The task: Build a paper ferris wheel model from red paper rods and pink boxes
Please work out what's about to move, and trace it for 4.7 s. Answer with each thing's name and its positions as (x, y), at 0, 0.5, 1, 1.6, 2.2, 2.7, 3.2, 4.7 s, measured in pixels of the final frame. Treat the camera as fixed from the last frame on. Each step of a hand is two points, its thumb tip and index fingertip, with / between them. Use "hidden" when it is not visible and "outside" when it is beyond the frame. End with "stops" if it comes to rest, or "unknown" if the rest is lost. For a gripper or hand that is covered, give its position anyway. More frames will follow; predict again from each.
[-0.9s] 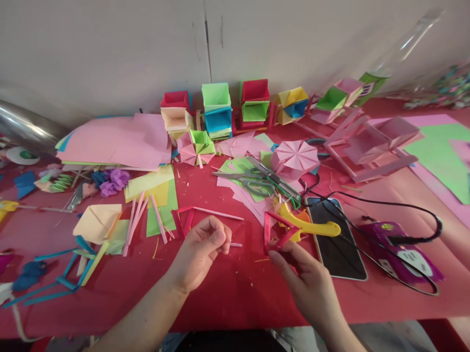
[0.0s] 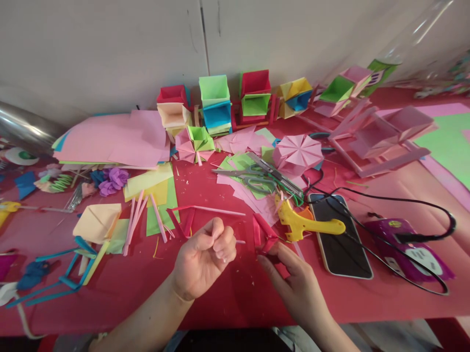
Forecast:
red paper rod triangle: (264, 235) (270, 232) (257, 229) (251, 230) (243, 230) (259, 231) (249, 243) (254, 238)
yellow hot glue gun: (303, 223) (303, 223) (303, 223) (303, 223) (293, 218) (355, 223) (307, 252) (312, 254)
left hand: (219, 240)/(211, 242) (235, 242)/(240, 242) (235, 240)/(235, 243) (236, 248)/(238, 245) (241, 251)/(239, 244) (250, 251)/(251, 251) (244, 251)/(246, 256) (253, 250)/(251, 255)
right hand: (263, 256)/(263, 262) (266, 254)/(265, 254) (257, 246)/(256, 251) (251, 246)/(247, 249) (319, 234)/(305, 212) (343, 243)/(335, 221) (297, 275)/(275, 258) (302, 269)/(292, 269)

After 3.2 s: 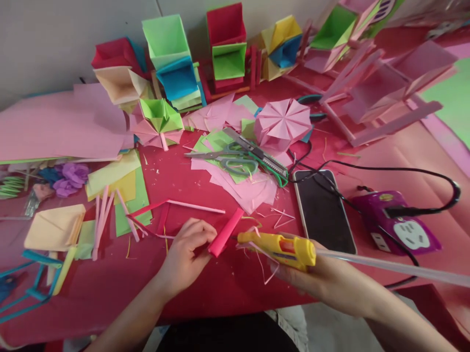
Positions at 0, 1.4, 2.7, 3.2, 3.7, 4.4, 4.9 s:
red paper rod triangle: (225, 234) (231, 227) (236, 224) (235, 222) (225, 219) (229, 222) (237, 225)
yellow hot glue gun: (283, 248) (289, 246) hidden (282, 230) (281, 219) (281, 207) (281, 207)
left hand: (220, 243)/(222, 248) (229, 242)/(228, 246) (233, 240)/(232, 240) (232, 241)/(230, 241) (223, 236)/(221, 235) (226, 240)/(225, 241) (212, 240)/(214, 230)
right hand: (274, 268)/(253, 247) (281, 260)/(271, 259) unknown

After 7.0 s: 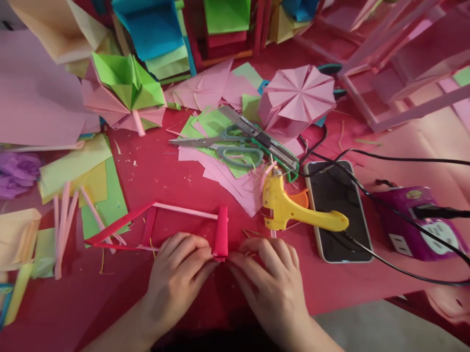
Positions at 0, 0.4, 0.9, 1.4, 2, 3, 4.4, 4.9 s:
red paper rod triangle: (221, 236) (228, 236) (221, 211) (218, 207) (224, 206) (222, 205) (193, 211) (192, 211)
red triangle frame with two pink rods: (158, 225) (159, 223) (152, 217) (150, 213) (149, 210) (152, 213) (121, 239) (123, 239)
left hand: (216, 256)/(217, 256) (215, 257)/(216, 258) (211, 238)/(212, 239) (212, 232)/(209, 230) (213, 231)/(209, 231) (213, 231)/(210, 233) (197, 239)/(195, 244) (198, 234)/(188, 248)
right hand: (234, 258)/(230, 256) (231, 259)/(228, 261) (230, 241)/(226, 239) (225, 197)/(217, 182) (217, 192)/(211, 185) (224, 186)/(217, 187) (200, 197)/(201, 191) (200, 197)/(201, 191)

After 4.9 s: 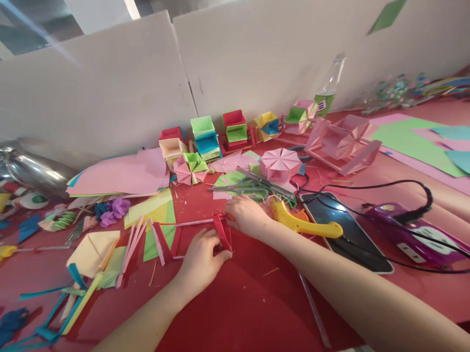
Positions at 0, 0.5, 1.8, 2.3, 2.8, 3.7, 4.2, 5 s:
red paper rod triangle: (222, 233) (223, 232) (230, 226) (224, 219) (224, 219) (224, 219) (227, 224) (233, 216)
red triangle frame with two pink rods: (181, 239) (181, 237) (179, 227) (179, 227) (179, 227) (179, 227) (185, 237) (193, 238)
left hand: (228, 250)/(222, 258) (229, 250)/(223, 257) (202, 253)/(202, 266) (200, 224)/(203, 231) (225, 241)/(241, 222) (139, 218)/(142, 205) (181, 227)/(182, 229) (182, 229)/(187, 232)
right hand: (228, 221)/(228, 218) (228, 220)/(228, 218) (239, 209)/(233, 210) (234, 215)/(225, 199) (236, 221)/(246, 236) (243, 245)/(246, 241) (236, 243)/(245, 243) (245, 231)/(249, 231)

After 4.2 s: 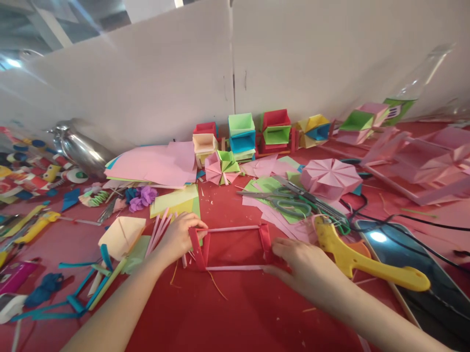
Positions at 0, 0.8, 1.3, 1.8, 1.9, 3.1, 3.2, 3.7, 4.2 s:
red paper rod triangle: (267, 243) (274, 235) (280, 226) (279, 226) (279, 226) (298, 253) (300, 254) (297, 259) (299, 260)
red triangle frame with two pink rods: (216, 247) (225, 251) (231, 246) (230, 237) (230, 238) (228, 262) stops
left hand: (207, 230)/(207, 232) (209, 234)/(212, 238) (202, 229)/(208, 228) (185, 211)/(181, 228) (192, 216)/(187, 233) (213, 235)/(218, 233) (215, 235)/(218, 233) stops
right hand: (268, 264)/(279, 267) (280, 252)/(286, 253) (283, 245)/(285, 244) (284, 246)/(289, 249) (284, 246)/(288, 249) (276, 230)/(276, 230) (276, 231)/(277, 231) (277, 232)/(272, 228) (275, 233)/(277, 231)

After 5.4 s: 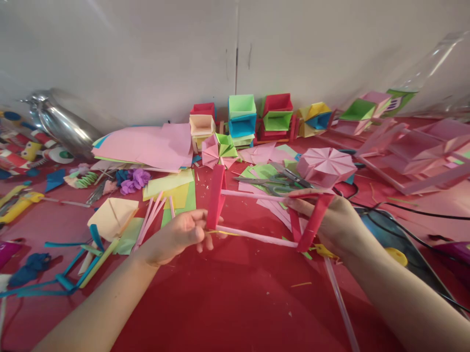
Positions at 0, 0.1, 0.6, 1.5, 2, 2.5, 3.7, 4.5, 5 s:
red paper rod triangle: (307, 223) (307, 224) (329, 205) (305, 214) (317, 219) (313, 230) (294, 235) (288, 230) (290, 230)
red triangle frame with two pink rods: (236, 208) (236, 207) (257, 181) (237, 183) (235, 208) (230, 232) (224, 241) (233, 234) (233, 233)
left hand: (208, 227)/(223, 225) (219, 223)/(224, 232) (187, 195)/(176, 212) (313, 242)/(308, 262) (179, 232)/(189, 215) (204, 207)/(209, 194) (218, 219)/(216, 216) (214, 216)/(221, 215) (209, 239)/(203, 212)
right hand: (286, 198)/(289, 198) (287, 197)/(291, 196) (314, 182)/(316, 182) (304, 187)/(304, 185) (301, 192)/(302, 170) (288, 205)/(286, 183) (287, 207)/(284, 198) (297, 209)/(285, 200) (331, 180)/(319, 180)

